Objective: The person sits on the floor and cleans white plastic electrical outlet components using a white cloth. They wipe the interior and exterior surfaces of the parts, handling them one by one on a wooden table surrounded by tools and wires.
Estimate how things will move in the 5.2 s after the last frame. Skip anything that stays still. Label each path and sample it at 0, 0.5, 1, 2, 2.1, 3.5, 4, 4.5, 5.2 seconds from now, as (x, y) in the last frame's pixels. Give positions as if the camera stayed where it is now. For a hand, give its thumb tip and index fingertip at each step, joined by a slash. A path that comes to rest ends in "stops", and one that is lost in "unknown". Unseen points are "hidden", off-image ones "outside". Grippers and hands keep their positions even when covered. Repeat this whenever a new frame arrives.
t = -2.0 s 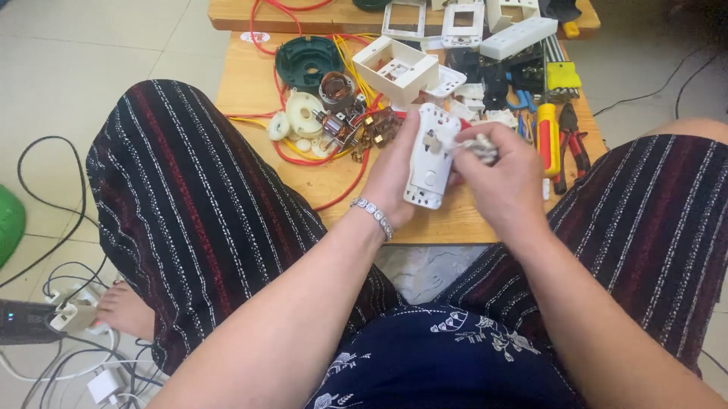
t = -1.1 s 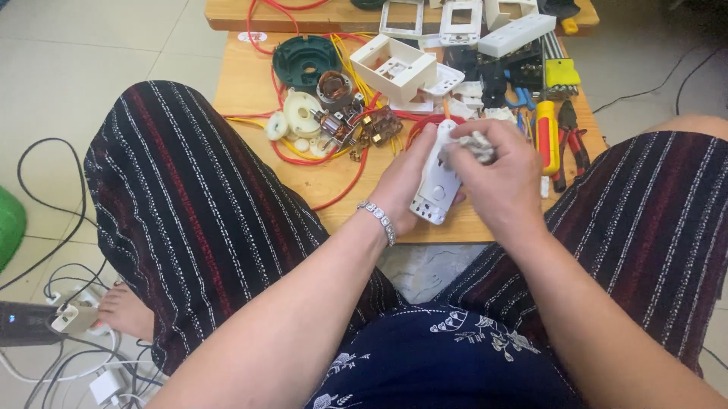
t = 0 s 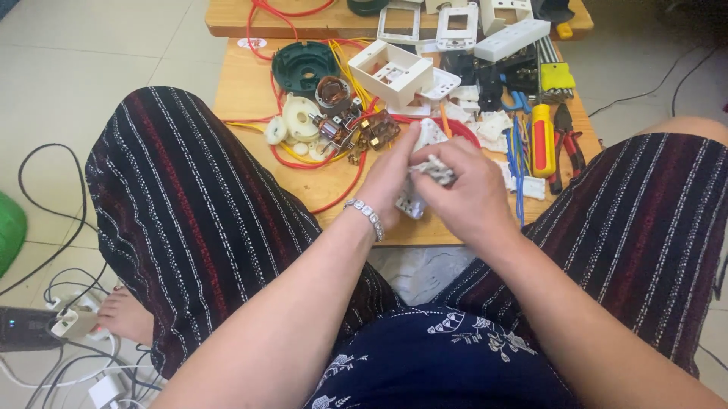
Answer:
white electrical outlet plate: (422, 165) (409, 147) (419, 159) (432, 163) (425, 160) (429, 162) (398, 145) stops
crumpled white cloth: (435, 169) (460, 155) (454, 158) (496, 138) (487, 145) (477, 161) (453, 169) (435, 177) (429, 179)
left hand: (419, 118)/(422, 141) (386, 104)/(416, 116) (402, 112)/(435, 130) (410, 112)/(439, 131) (406, 108)/(437, 128) (412, 112)/(435, 137) (367, 105)/(400, 115) (359, 102)/(387, 112) (362, 103)/(392, 113)
right hand: (419, 179)/(412, 161) (443, 164)/(436, 148) (436, 167)/(432, 152) (467, 141)/(471, 129) (457, 149)/(462, 134) (456, 153)/(467, 145) (428, 175)/(436, 161) (413, 183)/(414, 172) (409, 185)/(407, 175)

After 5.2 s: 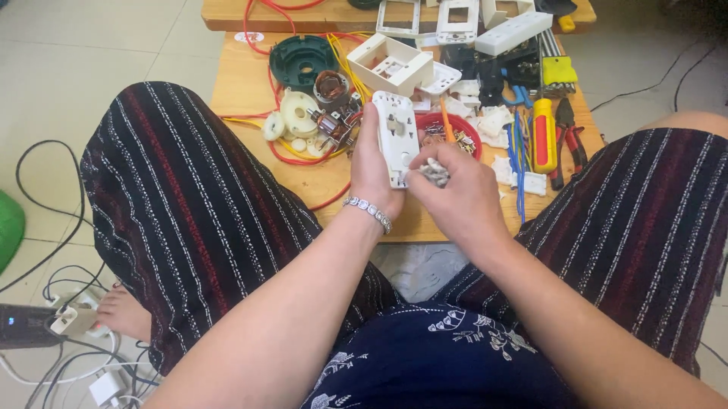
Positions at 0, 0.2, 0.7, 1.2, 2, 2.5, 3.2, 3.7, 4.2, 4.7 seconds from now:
white electrical outlet plate: (396, 139) (396, 139) (398, 137) (404, 139) (415, 140) (420, 143) (435, 159) (427, 157) (411, 144) (404, 141)
crumpled white cloth: (432, 173) (429, 174) (427, 176) (456, 157) (458, 155) (466, 152) (485, 138) (475, 143) (454, 155) (446, 161)
left hand: (365, 95)/(394, 106) (364, 97)/(397, 107) (367, 95)/(400, 106) (370, 98)/(405, 105) (390, 97)/(422, 110) (391, 103)/(427, 117) (420, 109)/(447, 131) (410, 108)/(440, 128) (384, 102)/(416, 120) (375, 98)/(411, 113)
right hand: (411, 178)/(409, 169) (406, 174)/(403, 166) (408, 181)/(406, 172) (436, 164)/(434, 153) (433, 160)/(433, 147) (440, 154)/(444, 142) (461, 139)/(462, 130) (444, 147)/(449, 135) (425, 159)/(427, 150) (417, 163)/(422, 157)

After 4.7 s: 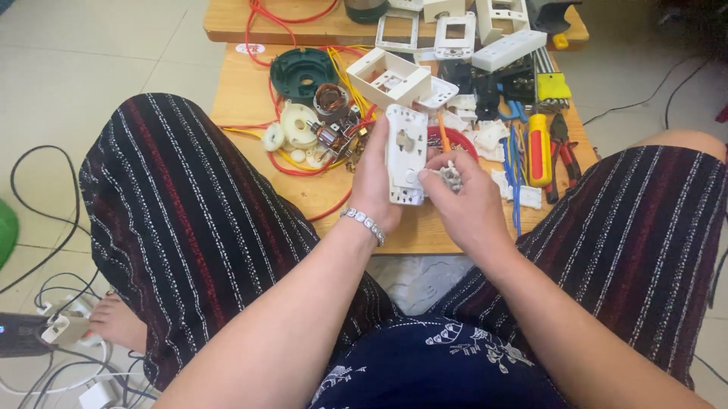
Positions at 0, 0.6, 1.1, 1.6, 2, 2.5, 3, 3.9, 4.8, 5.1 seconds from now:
white electrical outlet plate: (406, 155) (427, 174) (430, 178) (430, 180) (431, 180) (436, 181) (439, 184) (437, 187) (432, 163) (439, 162)
crumpled white cloth: (447, 175) (453, 170) (449, 166) (451, 162) (444, 168) (456, 160) (458, 152) (471, 150) (440, 179) (447, 177)
left hand: (379, 113)/(413, 127) (407, 132)/(433, 148) (414, 135)/(443, 152) (417, 132)/(437, 151) (427, 128)/(443, 150) (426, 131)/(447, 156) (435, 138)/(453, 160) (453, 140)/(463, 149) (440, 138)/(444, 125) (448, 140)/(453, 126)
right hand: (419, 177)/(423, 170) (431, 170)/(432, 162) (430, 163)/(428, 154) (444, 172)/(445, 164) (454, 176)/(446, 142) (447, 176)/(449, 157) (463, 161)/(461, 146) (460, 156)/(467, 146) (429, 179)/(436, 162) (441, 170)/(450, 151)

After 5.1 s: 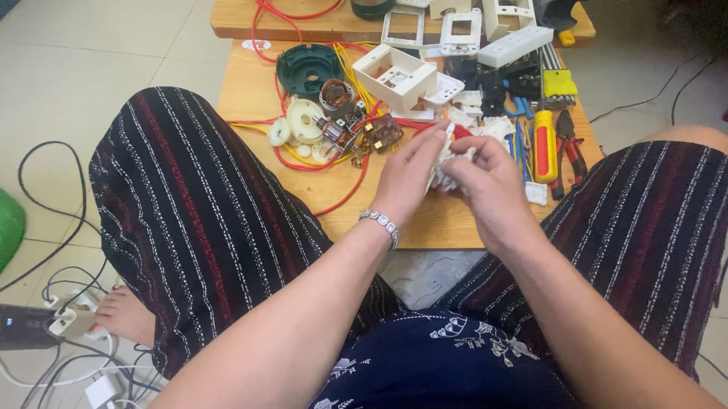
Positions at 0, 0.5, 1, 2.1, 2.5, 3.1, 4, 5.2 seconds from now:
white electrical outlet plate: (439, 157) (435, 153) (404, 147) (439, 168) (420, 151) (424, 165) (409, 156) (444, 185)
crumpled white cloth: (447, 172) (441, 172) (417, 185) (472, 150) (438, 167) (447, 163) (424, 180) (482, 145)
left hand: (449, 134)/(453, 121) (440, 134)/(444, 122) (397, 116)/(396, 119) (447, 150)/(457, 137) (420, 132)/(428, 123) (425, 130)/(433, 124) (398, 130)/(404, 122) (456, 139)/(457, 148)
right hand: (441, 165)/(450, 145) (433, 167)/(443, 149) (405, 190)/(410, 168) (446, 149)/(458, 140) (413, 176)/(428, 156) (424, 169)/(440, 148) (399, 194)/(419, 157) (465, 139)/(472, 126)

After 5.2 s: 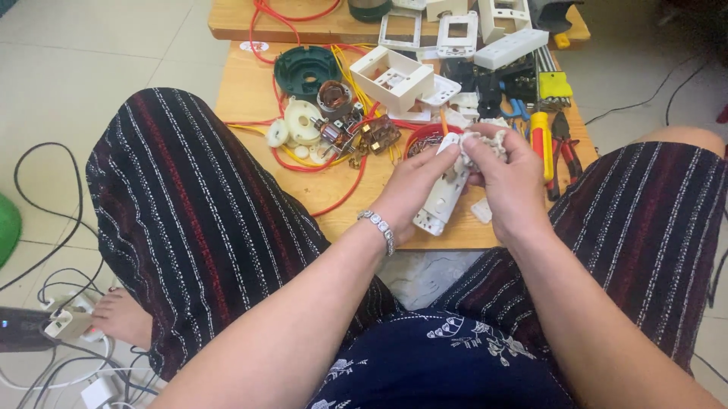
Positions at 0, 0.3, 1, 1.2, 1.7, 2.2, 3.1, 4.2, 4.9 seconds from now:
white electrical outlet plate: (445, 185) (446, 181) (445, 183) (447, 186) (448, 188) (448, 186) (441, 182) (444, 184) (432, 174)
crumpled white cloth: (482, 145) (487, 139) (476, 141) (467, 142) (475, 148) (477, 150) (468, 148) (468, 146) (462, 150)
left hand: (457, 139)/(458, 149) (440, 127)/(460, 149) (440, 129)/(456, 155) (447, 129)/(462, 157) (454, 131)/(458, 155) (454, 133)/(453, 150) (441, 128)/(452, 150) (446, 126)/(451, 148) (423, 122)/(444, 146)
right hand: (466, 140)/(472, 126) (461, 150)/(472, 129) (483, 145)/(475, 125) (469, 150)/(464, 132) (473, 153)/(474, 141) (474, 155)/(476, 143) (471, 161)/(470, 130) (471, 154)/(468, 125) (455, 168)/(455, 138)

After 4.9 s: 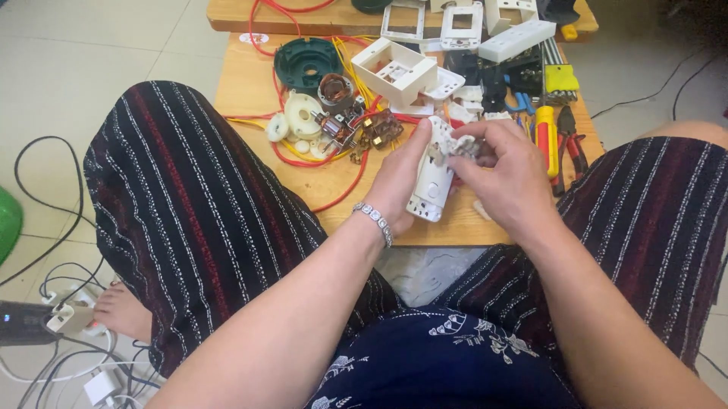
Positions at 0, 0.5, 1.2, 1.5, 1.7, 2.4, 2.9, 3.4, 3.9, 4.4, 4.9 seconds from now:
white electrical outlet plate: (432, 170) (444, 180) (441, 176) (442, 178) (441, 172) (439, 175) (404, 159) (431, 172) (407, 152) (438, 183) (444, 180)
crumpled white cloth: (462, 147) (483, 141) (480, 144) (477, 139) (492, 134) (485, 144) (452, 163) (473, 151) (453, 159) (476, 135) (493, 128)
left hand: (423, 118)/(444, 142) (446, 125)/(455, 149) (442, 125)/(444, 144) (444, 124)/(444, 143) (437, 120)/(448, 141) (428, 125)/(443, 148) (392, 124)/(392, 131) (434, 133)/(432, 142) (405, 115)/(375, 111) (449, 126)/(463, 163) (439, 128)/(470, 155)
right hand: (455, 165)/(455, 134) (479, 156)/(478, 142) (473, 161)/(478, 151) (471, 152)/(471, 143) (483, 149)/(488, 138) (473, 151)/(476, 141) (435, 175)/(436, 157) (451, 160)/(457, 156) (433, 170)/(434, 163) (455, 145)/(458, 138) (482, 133)/(488, 123)

